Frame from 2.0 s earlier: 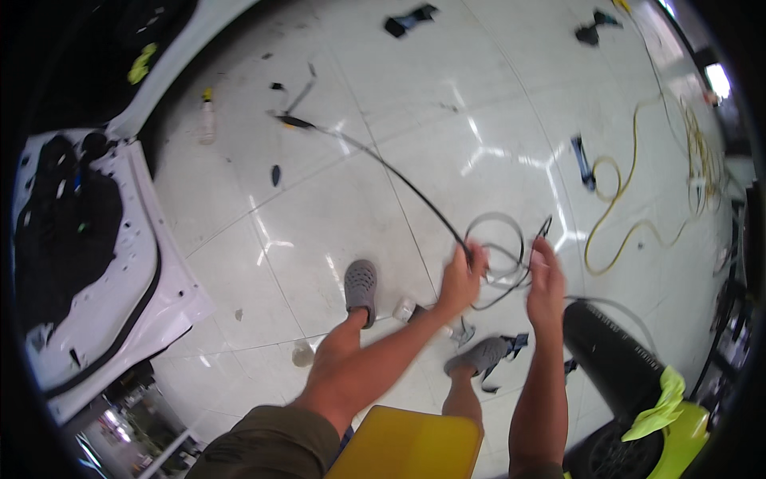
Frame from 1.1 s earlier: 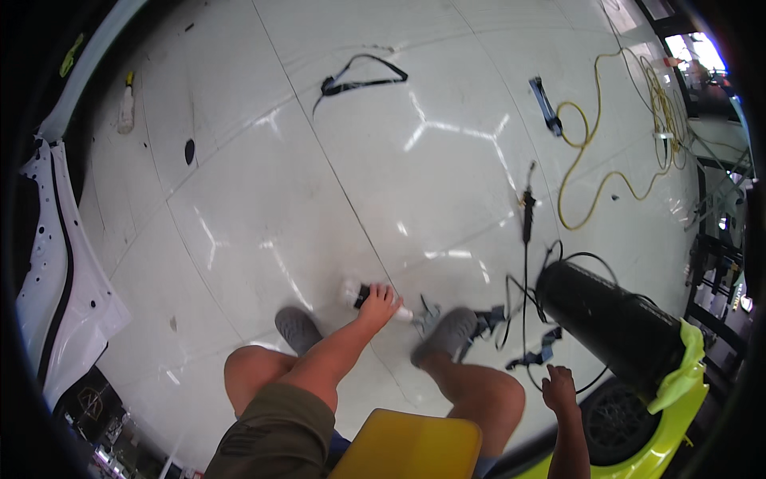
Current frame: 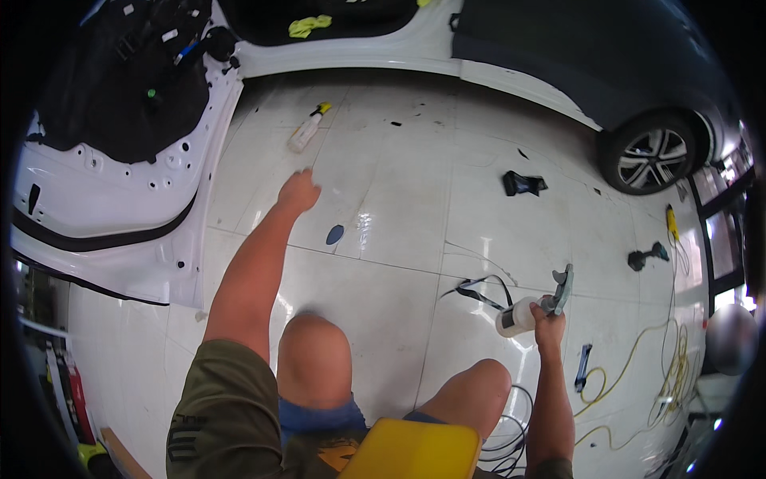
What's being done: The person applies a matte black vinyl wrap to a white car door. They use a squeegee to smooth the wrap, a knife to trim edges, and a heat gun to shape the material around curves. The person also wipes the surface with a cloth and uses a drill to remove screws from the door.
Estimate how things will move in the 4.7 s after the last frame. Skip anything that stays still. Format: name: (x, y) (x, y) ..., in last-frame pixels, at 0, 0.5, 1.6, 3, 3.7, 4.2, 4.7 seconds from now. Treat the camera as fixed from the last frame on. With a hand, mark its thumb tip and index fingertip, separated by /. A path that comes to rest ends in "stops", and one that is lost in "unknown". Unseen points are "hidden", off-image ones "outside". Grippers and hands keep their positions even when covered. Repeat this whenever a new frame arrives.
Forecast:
spray bottle with grey trigger: (527, 315) (476, 229) (363, 137) stops
spray bottle with yellow trigger: (306, 129) (306, 129) (333, 140) hidden hidden hidden hidden
left hand: (320, 193)/(312, 176) (304, 170)/(291, 155) (346, 159)/(333, 148) (617, 231)/(600, 227) (696, 209)/(690, 209) (660, 250)/(650, 261) (644, 259)/(641, 267)
right hand: (533, 305)/(543, 300) (484, 223)/(493, 223) (362, 137)/(376, 132) (698, 339)/(690, 341) (722, 297)/(719, 302) (684, 248)/(682, 245) (669, 248)/(667, 244)

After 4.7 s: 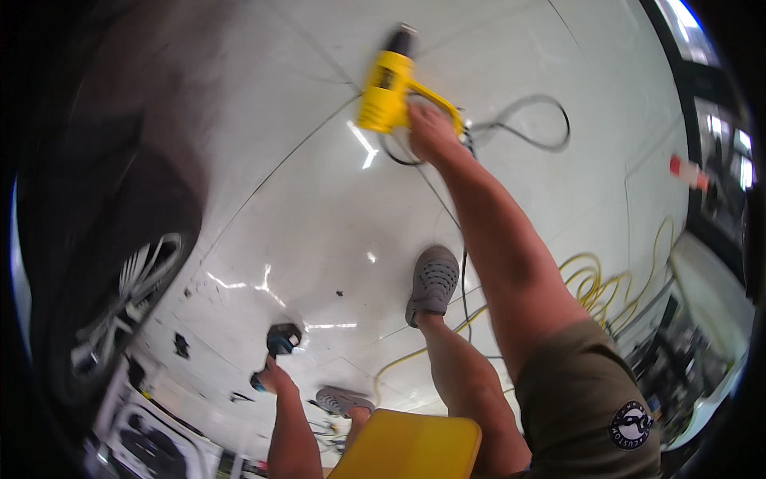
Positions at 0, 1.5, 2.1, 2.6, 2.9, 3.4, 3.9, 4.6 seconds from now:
yellow heat gun: (390, 91) outside outside outside (218, 450) (234, 416) stops
black and teal cordless drill: (275, 356) outside outside (237, 478) (235, 463) (238, 434) stops
white car door with matte black wrap: hidden (165, 459) (165, 459) (165, 459) (165, 459) (165, 459) (165, 459) (185, 447)
left hand: (273, 350)/(276, 362) outside outside outside/(235, 478) (240, 468)/(230, 463) (243, 439)/(233, 434) (218, 443)/(216, 437) (205, 451)/(201, 445)
right hand: (428, 127)/(420, 110) outside outside outside (222, 453)/(221, 448) (243, 418)/(238, 414) (243, 415)/(242, 410) (211, 437)/(208, 433)

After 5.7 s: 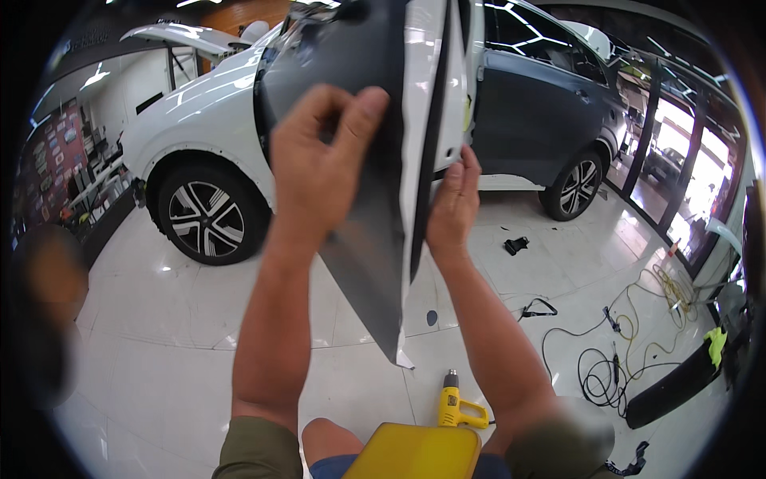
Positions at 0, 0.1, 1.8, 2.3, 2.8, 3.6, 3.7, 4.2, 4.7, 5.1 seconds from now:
neon yellow microfiber cloth: (716, 345) (716, 345) (716, 345) (723, 327) (577, 430) (541, 461) stops
white car door with matte black wrap: (383, 156) (381, 147) hidden (289, 209) (360, 192) (377, 172) (377, 175) (374, 203) (392, 206) (397, 207)
left hand: (388, 100)/(358, 129) (387, 76)/(359, 113) unknown
right hand: (455, 164)/(459, 148) (451, 164)/(456, 148) (698, 368)/(702, 374) (718, 345)/(719, 341) (587, 442)/(577, 430) (415, 284)/(424, 287) (419, 280)/(426, 283) (414, 304)/(413, 295) (414, 318)/(416, 310) (415, 326)/(417, 325)

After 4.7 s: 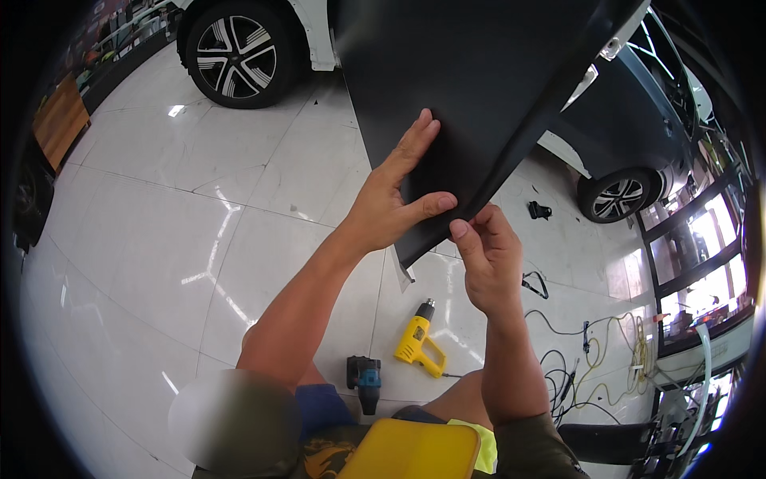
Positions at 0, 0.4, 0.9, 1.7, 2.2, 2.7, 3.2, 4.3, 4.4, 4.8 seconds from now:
white car door with matte black wrap: (467, 90) (460, 93) (452, 94) (439, 110) (457, 102) (460, 97) (454, 119) (447, 110) stops
left hand: (453, 205)/(434, 122) (441, 224)/(413, 136) (435, 234)/(397, 160) (443, 233)/(410, 152) (458, 233)/(415, 147) (439, 231)/(390, 134) (444, 244)/(403, 154) (427, 234)/(399, 164) (428, 235)/(398, 164) (435, 236)/(408, 164)
right hand: (452, 225)/(457, 217) (442, 237)/(444, 237) (447, 236)/(450, 230) (455, 243)/(461, 239) (458, 242)/(462, 240) (447, 232)/(447, 232) (454, 240)/(451, 229) (446, 240)/(443, 238) (447, 240)/(444, 237) (441, 246)/(441, 236)

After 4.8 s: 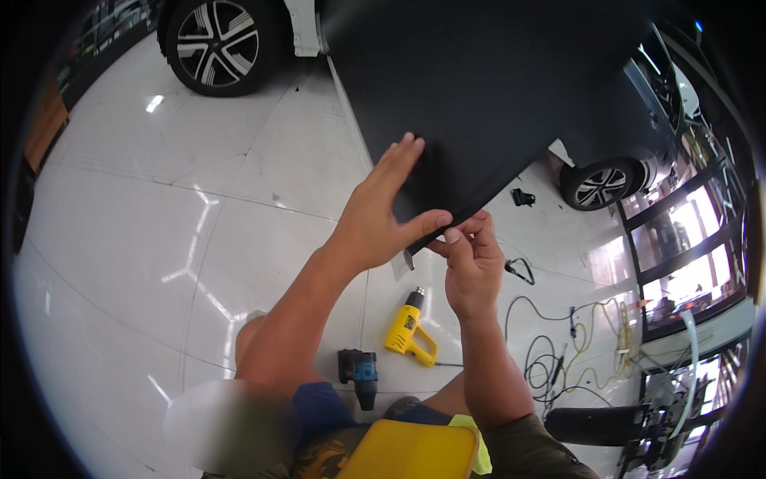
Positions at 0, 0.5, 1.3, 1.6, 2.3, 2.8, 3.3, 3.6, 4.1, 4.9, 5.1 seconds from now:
white car door with matte black wrap: (461, 90) (491, 77) (472, 70) (470, 71) (476, 62) (502, 59) (487, 43) (467, 20) (495, 40) (522, 8) outside
left hand: (446, 220)/(417, 145) (437, 208)/(428, 163) (439, 218)/(432, 165) (443, 220)/(437, 167) (436, 203)/(444, 162) (445, 181)/(435, 149) (480, 53)/(408, 71) (445, 136)/(397, 159) (497, 87)/(433, 72) (497, 142)/(472, 65) (527, 101)/(505, 42)
right hand: (451, 231)/(451, 221) (468, 197)/(474, 188) (460, 194)/(463, 178) (462, 208)/(460, 207) (458, 186)/(449, 180) (463, 159)/(458, 154) (406, 291)/(403, 288) (396, 293)/(392, 289) (401, 287)/(397, 283) (535, 97)/(529, 90) (537, 102)/(529, 94)

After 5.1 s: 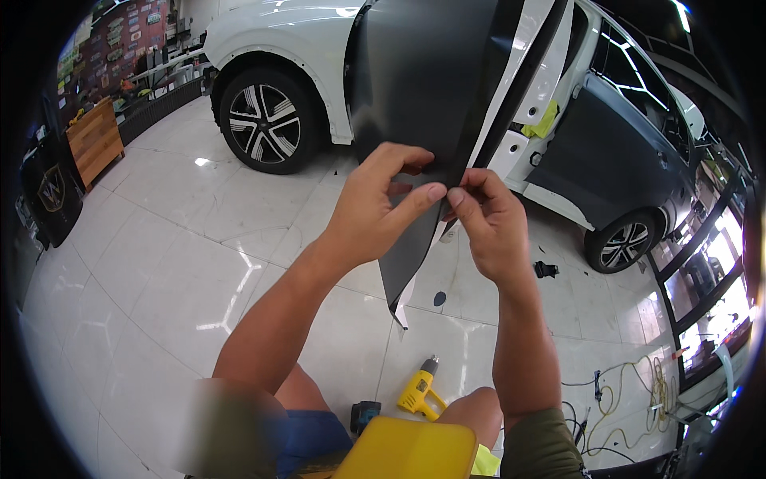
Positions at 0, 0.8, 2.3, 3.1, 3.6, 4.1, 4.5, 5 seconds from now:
neon yellow microfiber cloth: (486, 462) (486, 462) (314, 397) (359, 291) (382, 278) (389, 277) (380, 284) (375, 284)
white car door with matte black wrap: (437, 114) (453, 142) (440, 159) (440, 159) (449, 155) (453, 147) (444, 153) (440, 160)
left hand: (436, 196)/(426, 153) (423, 242)/(415, 192) (324, 390)/(327, 369) (330, 259)/(343, 239) (402, 270)/(386, 235) (408, 270)/(392, 242) (403, 279)/(387, 246) (399, 281)/(381, 252)
right hand: (449, 193)/(449, 187) (446, 233)/(447, 221) (374, 348)/(373, 339) (464, 368)/(460, 354) (429, 239)/(426, 223) (430, 242)/(429, 235) (423, 258)/(422, 246) (417, 266)/(420, 258)

